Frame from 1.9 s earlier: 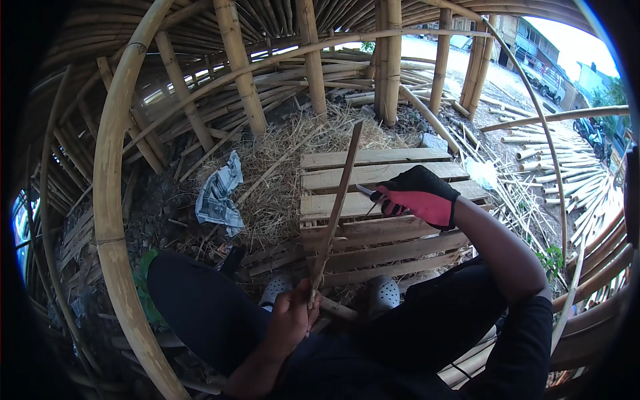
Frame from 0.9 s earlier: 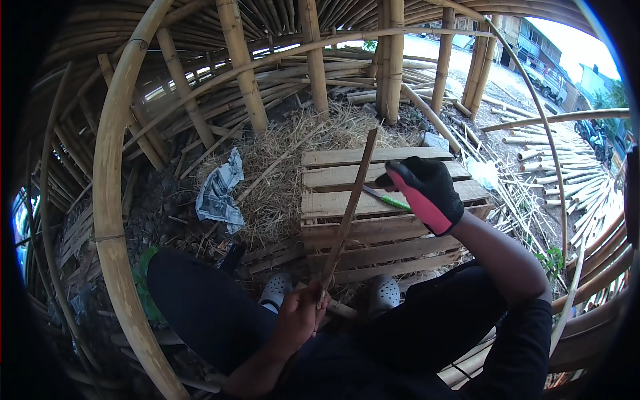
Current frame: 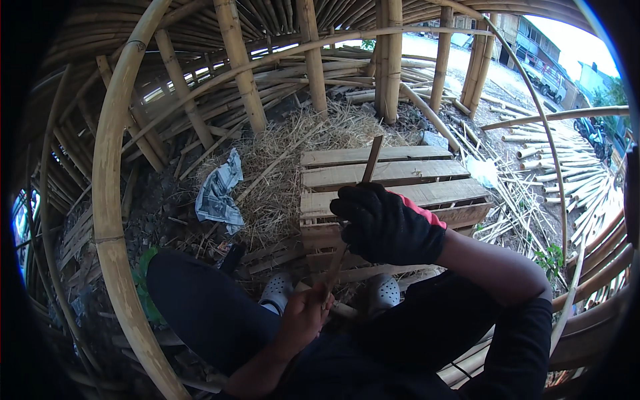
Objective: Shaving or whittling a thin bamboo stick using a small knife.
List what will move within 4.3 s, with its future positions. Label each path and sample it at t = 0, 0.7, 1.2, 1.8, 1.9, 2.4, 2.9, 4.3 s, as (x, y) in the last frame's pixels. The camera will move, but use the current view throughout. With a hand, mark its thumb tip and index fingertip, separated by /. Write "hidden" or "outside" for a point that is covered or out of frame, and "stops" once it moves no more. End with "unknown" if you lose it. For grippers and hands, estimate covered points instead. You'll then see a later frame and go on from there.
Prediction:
thin flat bamboo strip: (348, 232) (348, 231) (341, 231) (359, 243) (354, 234) (345, 227) stops
left hand: (318, 280)/(329, 307) (318, 281)/(330, 307) (307, 278)/(323, 304) (331, 282)/(336, 310) (325, 281)/(332, 310) (313, 279)/(325, 307) stops
right hand: (351, 232)/(349, 213) (360, 237)/(354, 225) (346, 238)/(342, 220) (379, 178)/(372, 169) (384, 194)/(372, 186) (403, 229)/(380, 210) (395, 235)/(383, 215) (387, 221)/(362, 182)

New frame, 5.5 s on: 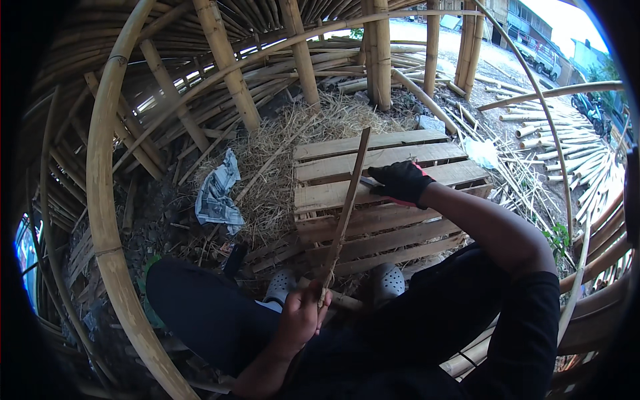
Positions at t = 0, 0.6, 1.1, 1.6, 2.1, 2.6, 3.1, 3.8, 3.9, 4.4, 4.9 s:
thin flat bamboo strip: (343, 222) (345, 223) (350, 222) (347, 233) (338, 244) (338, 253) (317, 266) (329, 259) (327, 257) (320, 244) (318, 258)
small green-handled knife: (380, 186) (383, 181) (411, 116) (394, 126) (385, 138) (368, 159) (334, 247) (338, 266) (336, 263) (332, 246) (322, 254)
left hand: (315, 278)/(329, 302) (312, 276)/(337, 289) (318, 280)/(340, 289) (319, 280)/(341, 290) (312, 274)/(341, 290) (319, 280)/(331, 297) (308, 271)/(323, 288) (313, 279)/(324, 298) (311, 278)/(323, 297) (303, 272)/(318, 288) (303, 270)/(321, 286)
right hand: (375, 187)/(379, 177) (381, 181)/(384, 180) (404, 109)/(396, 107) (388, 123)/(381, 123) (377, 138)/(373, 137) (366, 177)/(361, 157) (350, 246)/(342, 233) (333, 278)/(350, 257) (331, 276)/(347, 255) (330, 258)/(349, 233) (319, 239)/(342, 234)

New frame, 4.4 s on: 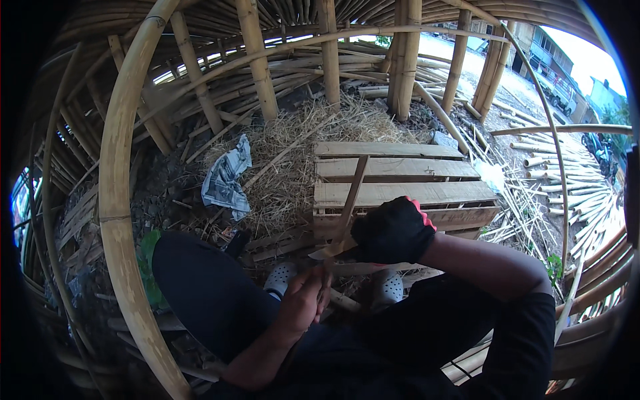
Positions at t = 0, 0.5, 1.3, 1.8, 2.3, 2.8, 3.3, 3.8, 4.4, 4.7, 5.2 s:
thin flat bamboo strip: (337, 240) (333, 254) (338, 265) (332, 258) (333, 261) (335, 258) (334, 266) (341, 268) (331, 272) (332, 275) (327, 263)
small green-handled knife: (353, 243) (343, 250) (350, 256) (367, 198) (365, 209) (358, 225) (351, 243) (409, 134) (356, 250) (350, 258) (349, 238)
left hand: (317, 265)/(330, 283) (316, 264)/(332, 282) (326, 274)/(337, 290) (320, 269)/(329, 289) (320, 268)/(330, 289) (319, 266)/(330, 290) (326, 271)/(327, 292) (326, 282)/(325, 299) (320, 266)/(327, 296) (323, 269)/(328, 298) (317, 266)/(321, 289)
right hand: (346, 255)/(367, 233) (339, 235)/(360, 233) (348, 244)/(369, 247) (367, 195)/(375, 191) (369, 195)/(372, 187) (420, 130)/(428, 150) (350, 229)/(372, 237) (402, 132)/(414, 146) (358, 257)/(377, 234) (349, 268)/(367, 248) (347, 229)/(367, 218)

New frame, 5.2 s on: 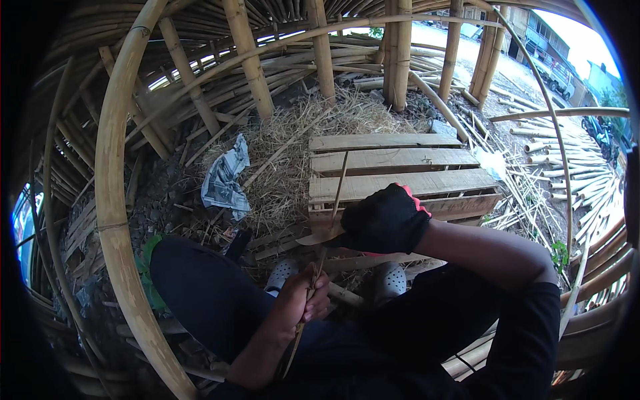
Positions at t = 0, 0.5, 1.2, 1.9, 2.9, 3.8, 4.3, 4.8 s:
thin flat bamboo strip: (322, 260) (337, 262) (330, 259) (318, 250) (315, 245) (319, 248) (325, 248) (332, 251)
small green-handled knife: (343, 233) (391, 152) (352, 223) (346, 210) (335, 197) (345, 167) (340, 194) (395, 157)
left hand: (312, 263)/(318, 286) (321, 269)/(331, 295) (315, 266)/(329, 287) (300, 261)/(317, 281) (300, 250)/(319, 269) (304, 257)/(319, 281) (309, 261)/(322, 285) (314, 266)/(326, 287)
right hand: (341, 224)/(361, 212) (387, 164)/(402, 162) (350, 236)/(373, 219) (335, 221)/(365, 206) (320, 208)/(357, 201) (346, 164)/(344, 149) (362, 155)/(362, 143) (389, 162)/(410, 166)

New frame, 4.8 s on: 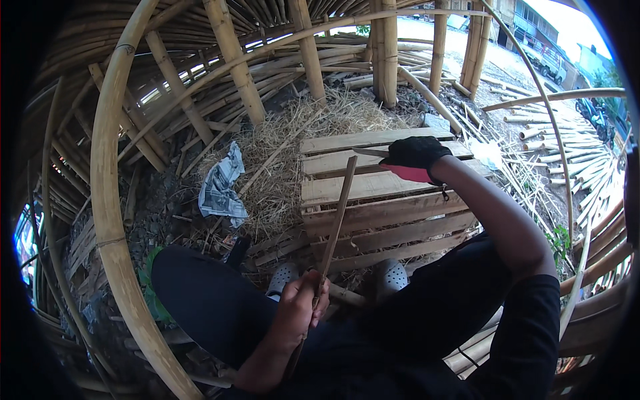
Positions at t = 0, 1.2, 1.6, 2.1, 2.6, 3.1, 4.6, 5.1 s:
thin flat bamboo strip: (329, 252) (338, 257) (339, 256) (341, 258) (338, 257) (342, 256) (336, 254) (334, 263)
small green-handled knife: (388, 154) (397, 180) (396, 176) (379, 193) (385, 185) (401, 155) (330, 277) (343, 261)
left hand: (312, 268)/(325, 289) (321, 276)/(332, 294) (319, 276)/(332, 295) (321, 275)/(334, 296) (319, 276)/(332, 296) (323, 275)/(336, 295) (320, 286)/(331, 288) (321, 287)/(332, 283)
right hand: (383, 159)/(405, 162) (400, 188)/(410, 183) (406, 176)/(407, 174) (398, 197)/(396, 199) (398, 192)/(401, 188) (408, 159)/(400, 151) (349, 260)/(350, 234) (373, 251)/(361, 226)

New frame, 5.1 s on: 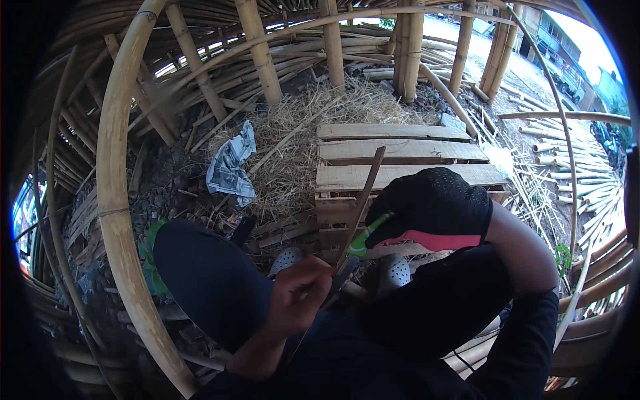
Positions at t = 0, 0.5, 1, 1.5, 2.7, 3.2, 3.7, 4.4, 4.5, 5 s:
thin flat bamboo strip: (345, 252) (353, 239) (358, 240) (355, 249) (355, 255) (343, 254) (343, 254) (343, 254) (343, 254) (355, 261)
small green-handled knife: (356, 251) (353, 255) (355, 260) (363, 267) (365, 265) (338, 263) (333, 263) (336, 270) (336, 271) (370, 258)
left hand: (330, 276)/(341, 273) (330, 270)/(341, 280) (335, 272)/(342, 282) (347, 275)/(353, 285) (346, 277)/(347, 279) (316, 273)/(320, 269) (307, 276)/(313, 268) (311, 280)/(317, 271) (311, 279)/(316, 272) (351, 267)/(358, 286)
right hand: (388, 243)/(378, 217) (391, 238)/(376, 224) (394, 242)/(381, 231) (405, 257)/(392, 243) (402, 259)/(398, 242) (372, 267)/(377, 251) (360, 270)/(366, 255) (354, 282)/(370, 267) (355, 283)/(370, 268) (414, 240)/(380, 236)

